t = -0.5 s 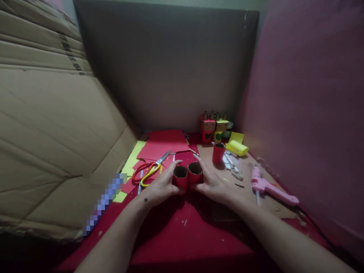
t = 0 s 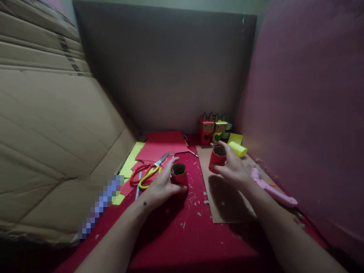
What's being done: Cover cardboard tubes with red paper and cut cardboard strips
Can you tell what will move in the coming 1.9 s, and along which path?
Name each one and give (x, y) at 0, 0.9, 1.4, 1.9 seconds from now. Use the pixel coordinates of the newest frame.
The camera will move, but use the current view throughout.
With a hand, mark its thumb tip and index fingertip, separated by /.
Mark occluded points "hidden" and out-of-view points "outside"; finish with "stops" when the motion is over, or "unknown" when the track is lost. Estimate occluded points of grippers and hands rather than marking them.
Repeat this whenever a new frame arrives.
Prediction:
red paper-covered tube: (179, 176) (192, 159) (192, 152) (192, 152)
left hand: (186, 187)/(180, 159) (197, 169)/(191, 151) (196, 161)/(191, 148) (188, 161)/(184, 147)
right hand: (213, 166)/(216, 143) (214, 162)/(211, 165) (198, 190)/(197, 195) (198, 185)/(198, 190)

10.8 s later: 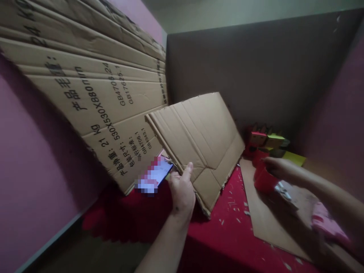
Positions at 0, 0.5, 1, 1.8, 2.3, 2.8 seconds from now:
red paper-covered tube: hidden hidden (307, 185) (298, 178) (302, 179) (301, 183)
plain brown cardboard sheet: (200, 146) (202, 146) (196, 141) (195, 140) (200, 141) (202, 126)
left hand: (192, 164)/(190, 165) (193, 164)/(192, 167) (193, 161)/(190, 162) (195, 160)/(191, 163) (194, 160)/(192, 164) (198, 152)/(198, 152)

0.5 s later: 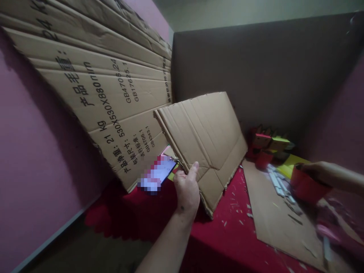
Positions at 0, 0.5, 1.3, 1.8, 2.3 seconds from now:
red paper-covered tube: hidden (311, 190) (302, 181) (305, 183) (306, 187)
plain brown cardboard sheet: (206, 146) (200, 141) (200, 140) (205, 141) (208, 126)
left hand: (197, 164)/(196, 167) (197, 161)/(193, 162) (199, 160)/(195, 163) (198, 160)/(196, 163) (203, 152)/(202, 152)

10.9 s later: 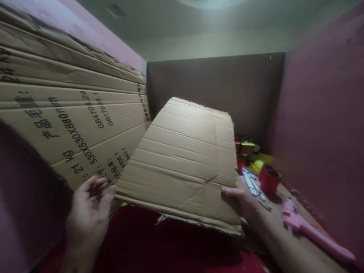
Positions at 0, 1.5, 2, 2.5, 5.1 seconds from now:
plain brown cardboard sheet: (185, 163) (186, 136) (211, 121) (243, 100) (221, 137)
right hand: (223, 191)/(215, 178) (241, 172)/(233, 173) unknown

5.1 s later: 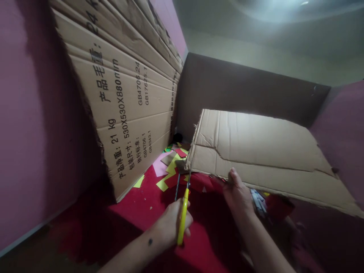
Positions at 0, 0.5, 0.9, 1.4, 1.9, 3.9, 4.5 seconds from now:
plain brown cardboard sheet: (262, 152) (253, 147) (250, 145) (252, 144) (252, 146) (247, 146) (250, 157)
scissors with red and yellow handles: (184, 206) (186, 201) (187, 197) (188, 193) (184, 194) hidden (186, 183)
right hand: (231, 169)/(231, 173) (228, 163)/(230, 166) (230, 164)/(233, 166) (231, 165)/(234, 167) (229, 166)/(231, 168) (221, 172)/(223, 174) (223, 178)/(225, 180)

